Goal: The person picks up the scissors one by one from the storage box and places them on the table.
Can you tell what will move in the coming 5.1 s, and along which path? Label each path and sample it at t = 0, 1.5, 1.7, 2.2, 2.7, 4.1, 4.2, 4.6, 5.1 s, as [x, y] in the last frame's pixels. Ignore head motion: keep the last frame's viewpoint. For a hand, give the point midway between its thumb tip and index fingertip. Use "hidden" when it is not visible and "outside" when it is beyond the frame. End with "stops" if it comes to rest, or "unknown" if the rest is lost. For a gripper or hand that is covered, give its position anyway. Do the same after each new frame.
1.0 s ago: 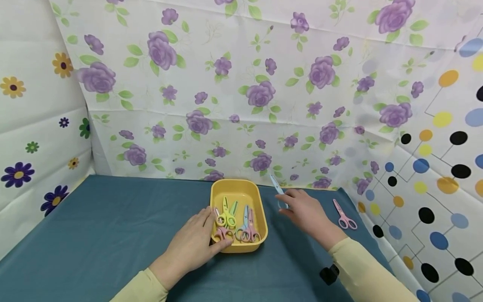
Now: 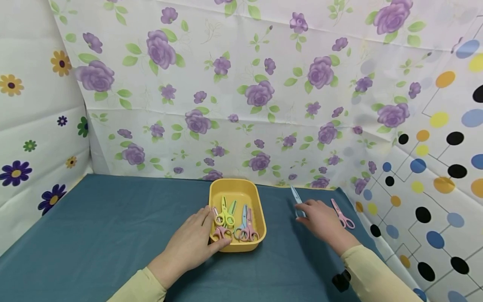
light blue scissors: [299, 201] [316, 214] [316, 214] [317, 215] [318, 215] [327, 215] stops
right hand: [291, 212] [306, 223] [306, 223] [308, 227] [310, 225] [319, 224] stops

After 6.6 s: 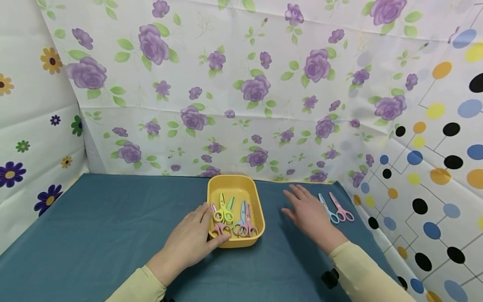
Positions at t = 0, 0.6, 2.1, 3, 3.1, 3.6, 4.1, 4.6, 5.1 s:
right hand: [280, 199] [263, 197] [225, 203] [216, 213] [216, 213] [214, 217] stops

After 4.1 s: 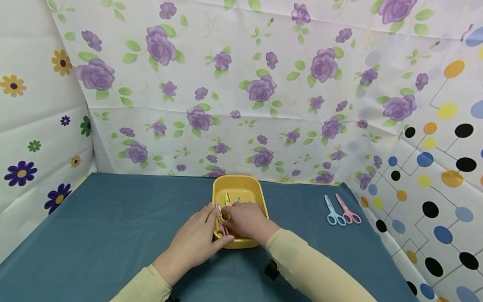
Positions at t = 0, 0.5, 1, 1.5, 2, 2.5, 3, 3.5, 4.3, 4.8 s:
yellow scissors: [228, 207] [229, 208] [228, 208] [230, 208] [230, 208] [230, 208] [230, 208] [232, 204] [241, 198] [250, 194]
right hand: [220, 217] [221, 218] [221, 218] [222, 219] [223, 219] [223, 220] [223, 219] [226, 216] [235, 211] [243, 207]

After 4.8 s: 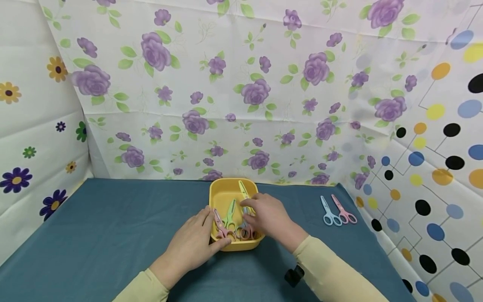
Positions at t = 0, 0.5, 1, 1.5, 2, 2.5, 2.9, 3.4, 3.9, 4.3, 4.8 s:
yellow scissors: [246, 196] [252, 194] [264, 193] [274, 193] [284, 195] [292, 199] [298, 204] [303, 208] [306, 210] stops
right hand: [239, 209] [246, 208] [257, 205] [266, 205] [276, 207] [283, 211] [290, 216] [294, 218] [296, 220] stops

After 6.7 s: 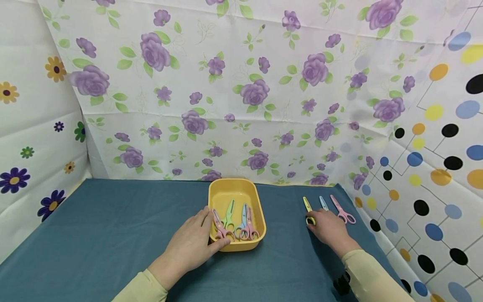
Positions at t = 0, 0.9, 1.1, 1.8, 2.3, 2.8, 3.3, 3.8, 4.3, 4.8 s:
right hand: [301, 220] [297, 213] [295, 210] [290, 208] [284, 206] [274, 205] [260, 203] [241, 207] [227, 220] [221, 226]

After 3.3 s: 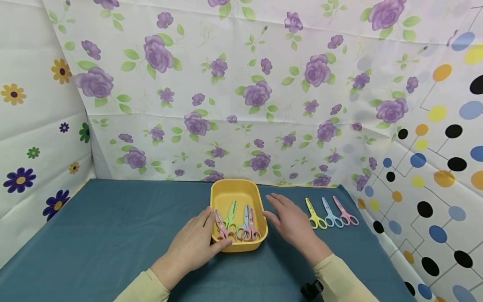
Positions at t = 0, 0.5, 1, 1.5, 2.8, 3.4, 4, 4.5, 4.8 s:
pink scissors: [223, 229] [223, 229] [223, 229] [223, 229] [221, 227] [223, 225] [223, 221] [226, 218] [226, 218]
right hand: [262, 204] [243, 208] [229, 220] [223, 226] [218, 237] [218, 234] [218, 233] [221, 231] [221, 230]

